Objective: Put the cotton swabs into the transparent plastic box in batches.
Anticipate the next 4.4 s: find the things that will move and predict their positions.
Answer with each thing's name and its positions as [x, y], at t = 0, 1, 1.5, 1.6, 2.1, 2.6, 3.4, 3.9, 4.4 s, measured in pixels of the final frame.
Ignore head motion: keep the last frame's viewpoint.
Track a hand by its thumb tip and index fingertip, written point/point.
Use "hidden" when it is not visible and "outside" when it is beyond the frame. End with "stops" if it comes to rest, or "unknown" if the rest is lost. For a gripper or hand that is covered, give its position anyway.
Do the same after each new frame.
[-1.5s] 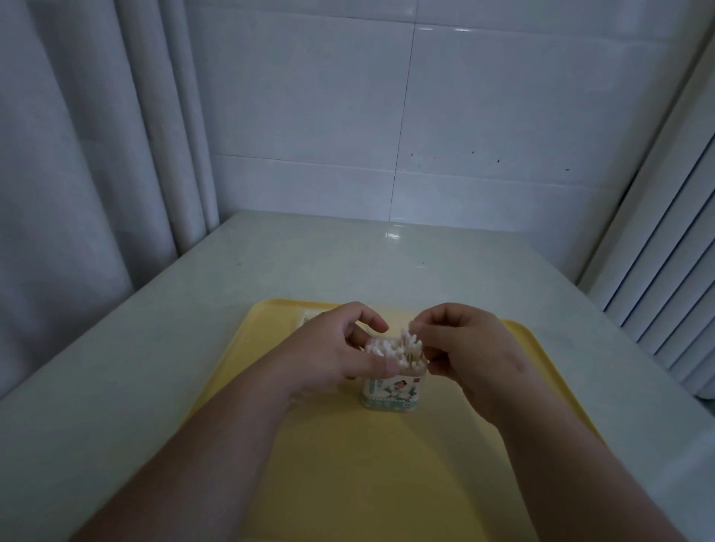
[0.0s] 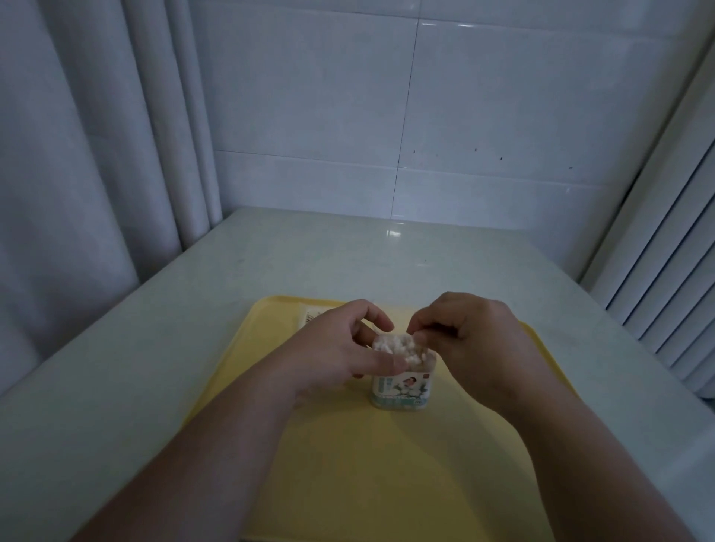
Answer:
transparent plastic box with hinged lid: [402, 381] [393, 379] [389, 383] stops
left hand: [407, 367]/[395, 331] [403, 361]/[390, 328] [410, 339]/[393, 326] [409, 344]/[393, 329] [398, 338]/[387, 327] [390, 349]/[388, 332] [383, 345]/[390, 330] [397, 336]/[394, 325] [390, 335]/[390, 328]
right hand: [419, 332]/[407, 335] [409, 336]/[413, 345] [406, 330]/[417, 343] [402, 338]/[416, 346] [394, 326]/[412, 336] [395, 337]/[409, 346] [399, 345]/[412, 341] [396, 331]/[410, 339] [395, 325]/[410, 338]

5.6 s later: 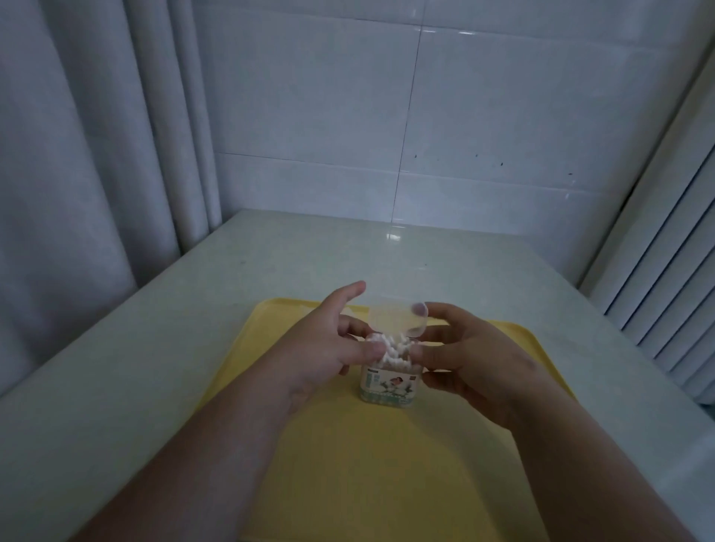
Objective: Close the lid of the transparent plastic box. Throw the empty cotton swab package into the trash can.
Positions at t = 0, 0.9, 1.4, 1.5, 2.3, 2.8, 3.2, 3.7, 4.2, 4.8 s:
empty clear plastic swab package: [319, 318] [319, 318] [319, 318] [319, 318] [319, 318] [319, 318] [319, 318] [319, 318] [338, 326] [361, 255]
left hand: [383, 347]/[373, 283] [386, 357]/[385, 328] [385, 334]/[387, 347] [386, 336]/[386, 348] [410, 360]/[384, 340] [402, 362]/[391, 347] [378, 337]/[376, 343] [370, 315]/[369, 332] [323, 348]/[338, 349] [338, 278]/[344, 264]
right hand: [406, 353]/[404, 316] [413, 368]/[402, 326] [414, 347]/[401, 333] [412, 352]/[394, 342] [408, 328]/[395, 322] [406, 353]/[395, 336] [407, 348]/[399, 334] [412, 342]/[398, 334] [430, 320]/[416, 320] [440, 292]/[433, 282]

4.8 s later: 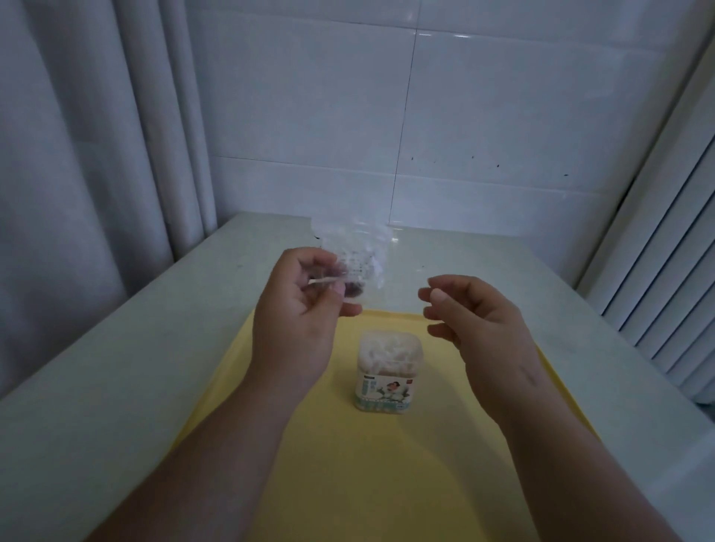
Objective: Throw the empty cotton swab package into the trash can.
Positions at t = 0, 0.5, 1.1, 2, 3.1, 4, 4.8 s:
empty clear plastic swab package: [352, 257] [388, 285] [382, 314] [392, 300] [499, 252] hidden hidden
left hand: [333, 281]/[339, 267] [352, 273]/[338, 257] [348, 285]/[354, 286] [360, 303]/[372, 281] [421, 265]/[429, 228] outside outside
right hand: [435, 293]/[428, 284] [417, 305]/[407, 295] [420, 315]/[427, 312] [426, 309]/[428, 302] [498, 268]/[505, 257] outside unknown

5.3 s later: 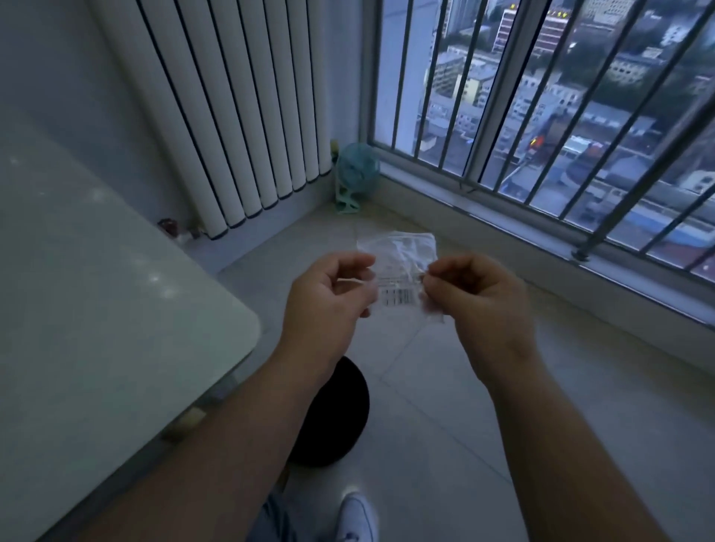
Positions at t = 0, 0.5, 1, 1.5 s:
empty clear plastic swab package: [398, 275] [358, 324] [330, 363] [316, 381]
left hand: [373, 284]/[375, 260] [335, 332]/[337, 310] [310, 368]/[312, 352] [300, 386]/[297, 373]
right hand: [425, 283]/[431, 271] [379, 329]/[380, 322] [350, 366]/[350, 360] [336, 382]/[338, 378]

